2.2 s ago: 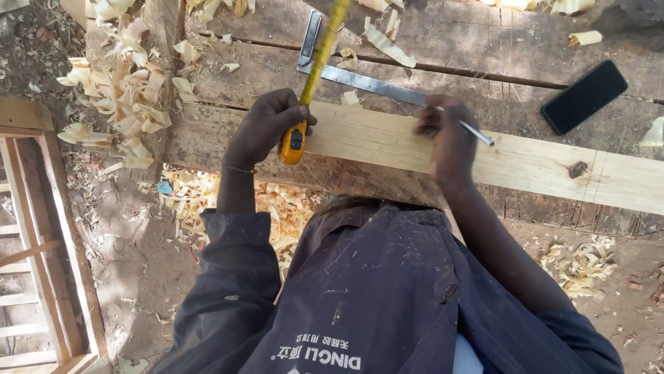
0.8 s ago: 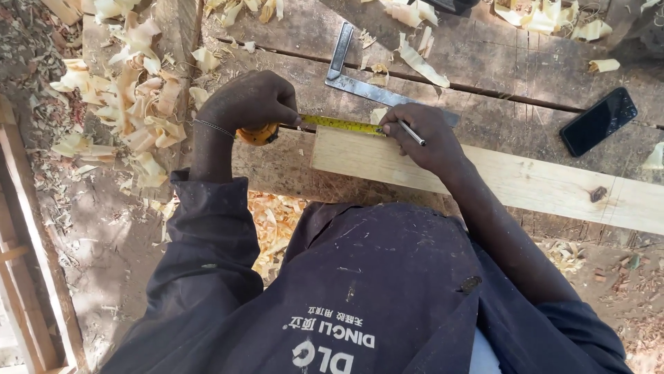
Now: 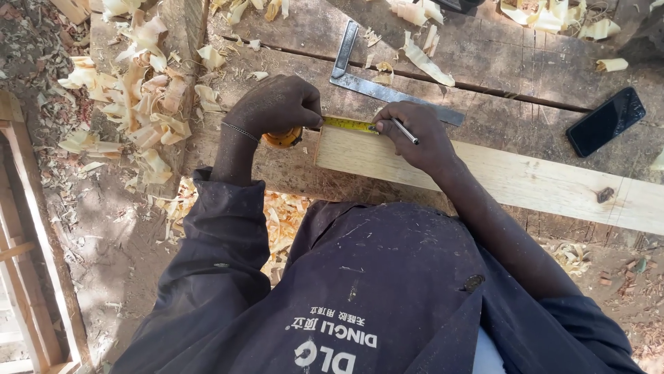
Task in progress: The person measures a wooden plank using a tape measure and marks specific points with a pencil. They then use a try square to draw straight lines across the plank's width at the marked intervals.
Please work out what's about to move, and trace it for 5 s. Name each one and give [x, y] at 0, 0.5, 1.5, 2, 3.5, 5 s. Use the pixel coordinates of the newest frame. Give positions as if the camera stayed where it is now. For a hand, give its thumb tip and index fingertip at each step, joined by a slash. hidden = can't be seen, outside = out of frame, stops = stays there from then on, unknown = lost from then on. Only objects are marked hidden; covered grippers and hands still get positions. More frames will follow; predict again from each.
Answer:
white marking pencil: [405, 131] [401, 132] [444, 127] [462, 132] [476, 138] [477, 140]
right hand: [376, 120]/[375, 123] [377, 119]/[375, 121] [413, 120]/[410, 121] [430, 125]/[427, 126] [446, 132]/[442, 133] [445, 135]/[441, 135]

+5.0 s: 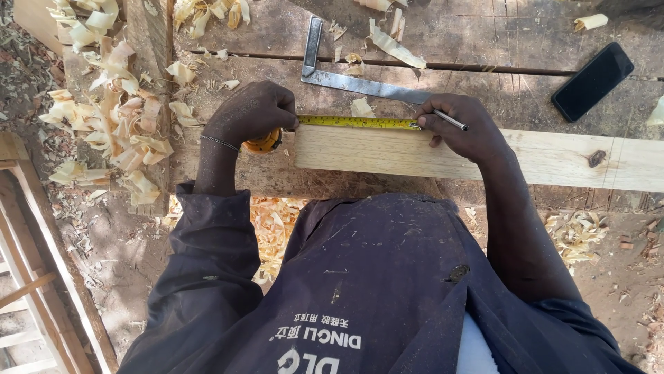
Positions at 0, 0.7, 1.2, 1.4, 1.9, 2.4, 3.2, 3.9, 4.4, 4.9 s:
white marking pencil: [449, 119] [450, 119] [449, 119] [450, 119] [461, 118] [470, 137] [470, 137] [471, 137] [450, 139] [453, 139]
right hand: [416, 119]/[413, 119] [416, 118]/[413, 117] [416, 118]/[413, 117] [416, 117]/[412, 117] [437, 107]/[428, 95] [440, 131]/[434, 128] [440, 131]/[433, 132] [438, 132]/[432, 130] [427, 131]/[417, 129] [429, 130]/[418, 130]

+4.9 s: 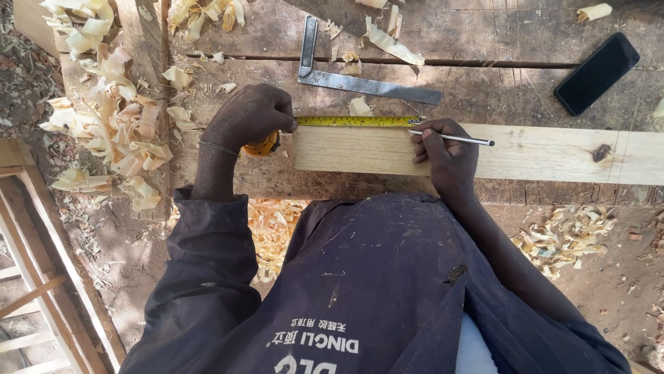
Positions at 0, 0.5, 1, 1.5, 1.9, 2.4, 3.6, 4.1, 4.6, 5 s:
orange tape measure: [261, 145] [260, 143] [259, 144] [259, 144] [261, 147] [267, 147] [347, 163] [348, 159] [342, 156] [351, 154]
white marking pencil: [452, 137] [483, 132] [468, 139] [446, 139] [485, 114] [413, 106] [599, 103] [591, 99] stops
left hand: [290, 125]/[292, 124] [291, 126]/[289, 125] [289, 126]/[287, 125] [290, 125]/[289, 124] [292, 126]/[288, 126] [293, 124]/[284, 131] [366, 131]/[351, 137] [366, 128]/[352, 131] [361, 123]/[352, 130] [370, 124]/[362, 130]
right hand: [428, 128]/[417, 129] [460, 122]/[449, 119] [442, 130]/[431, 128] [423, 131]/[414, 129] [459, 119]/[446, 129] [419, 120]/[418, 107] [591, 121]/[582, 127] [583, 120]/[578, 123] [581, 121]/[574, 121] [581, 123]/[573, 121]

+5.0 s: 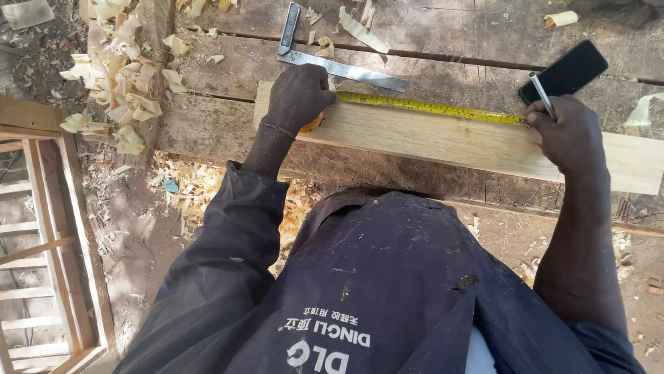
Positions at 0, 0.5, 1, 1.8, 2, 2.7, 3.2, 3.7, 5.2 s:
orange tape measure: [311, 123] [314, 121] [316, 121] [315, 122] [315, 122] [317, 123] [306, 108] hidden [227, 38]
white marking pencil: [543, 96] [542, 96] [543, 95] [542, 96] [543, 97] [544, 99] [598, 97] [600, 142] [309, 138]
metal try square: [333, 68] [333, 68] [333, 68] [333, 68] [333, 68] [333, 68] [333, 68] [333, 68] [314, 95]
left hand: [331, 96]/[321, 99] [343, 96]/[329, 97] [342, 97]/[326, 99] [342, 98]/[326, 99] [343, 98]/[328, 96] [338, 98]/[327, 99] [338, 83]/[323, 87] [277, 35]/[273, 29] [282, 168]/[278, 137]
right hand: [533, 116]/[527, 114] [530, 115]/[528, 113] [533, 113]/[530, 118] [531, 112]/[530, 118] [531, 114]/[528, 113] [532, 116]/[529, 116] [565, 107]/[558, 102] [576, 130]/[560, 133] [292, 151]/[302, 171]

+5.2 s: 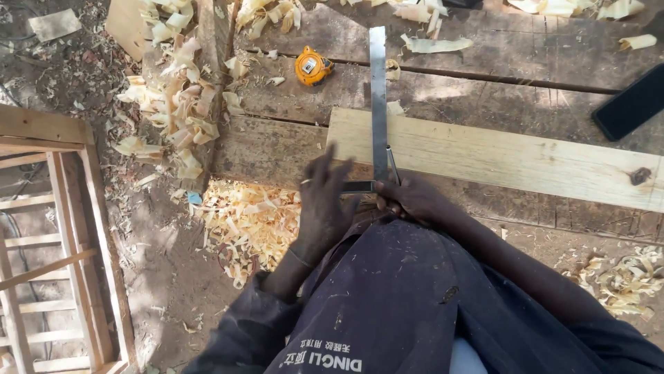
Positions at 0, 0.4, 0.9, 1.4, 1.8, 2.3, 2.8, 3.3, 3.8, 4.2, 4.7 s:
white marking pencil: [393, 168] [388, 165] [461, 140] [428, 130] [424, 131] [421, 130] [417, 132] [422, 115] [414, 111] [427, 132] [443, 195]
metal try square: [379, 119] [384, 105] [380, 105] [382, 102] [383, 104] [383, 104] [384, 103] [385, 102] [384, 100] [381, 104] [386, 106]
left hand: [361, 198]/[359, 167] [361, 177]/[382, 150] [357, 177]/[377, 144] [355, 183]/[381, 141] [356, 181]/[379, 142] [357, 181]/[376, 143] [356, 179]/[373, 142] [355, 178]/[375, 143] [355, 173]/[370, 149] [356, 174]/[371, 147] [365, 175]/[375, 146]
right hand: [375, 182]/[384, 202] [373, 171]/[379, 193] [441, 134]/[418, 149] [408, 121]/[406, 119] [406, 121]/[404, 118] [405, 119]/[403, 116] [400, 122]/[399, 119] [399, 117]/[396, 123] [398, 112]/[396, 111] [399, 125]/[403, 128] [420, 193]/[418, 190]

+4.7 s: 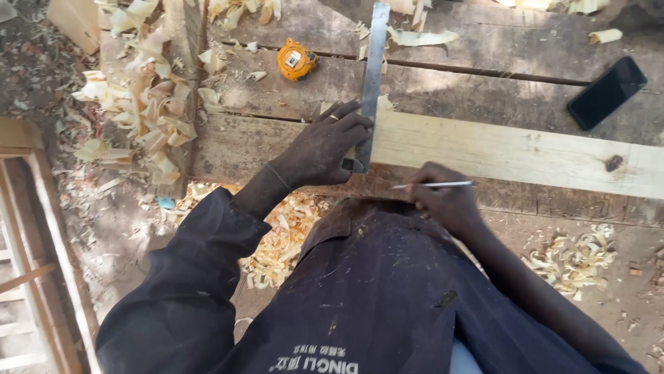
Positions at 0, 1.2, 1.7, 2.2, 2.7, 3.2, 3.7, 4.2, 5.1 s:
white marking pencil: [436, 185] [572, 222] [613, 193] [522, 146] [522, 180] [515, 193] [504, 190] stops
metal try square: [370, 96] [589, 107] [512, 106] [384, 269] [360, 267] [334, 257] [359, 172] [382, 148] [376, 155]
pale wooden plank: [498, 154] [498, 154] [498, 154] [495, 143] [501, 169] [492, 183] [478, 185] stops
left hand: [356, 168]/[364, 138] [491, 100]/[487, 98] [530, 179]/[516, 166] [458, 235]/[452, 234] [424, 220]/[416, 216] [393, 212]/[385, 205] [434, 214]/[417, 204] [378, 205]/[375, 202] [385, 202]/[375, 198]
right hand: [412, 184]/[410, 181] [551, 204]/[542, 198] [573, 198]/[595, 159] [500, 187]/[513, 122] [502, 192]/[515, 160] [490, 216]/[499, 172] [481, 228]/[493, 166] stops

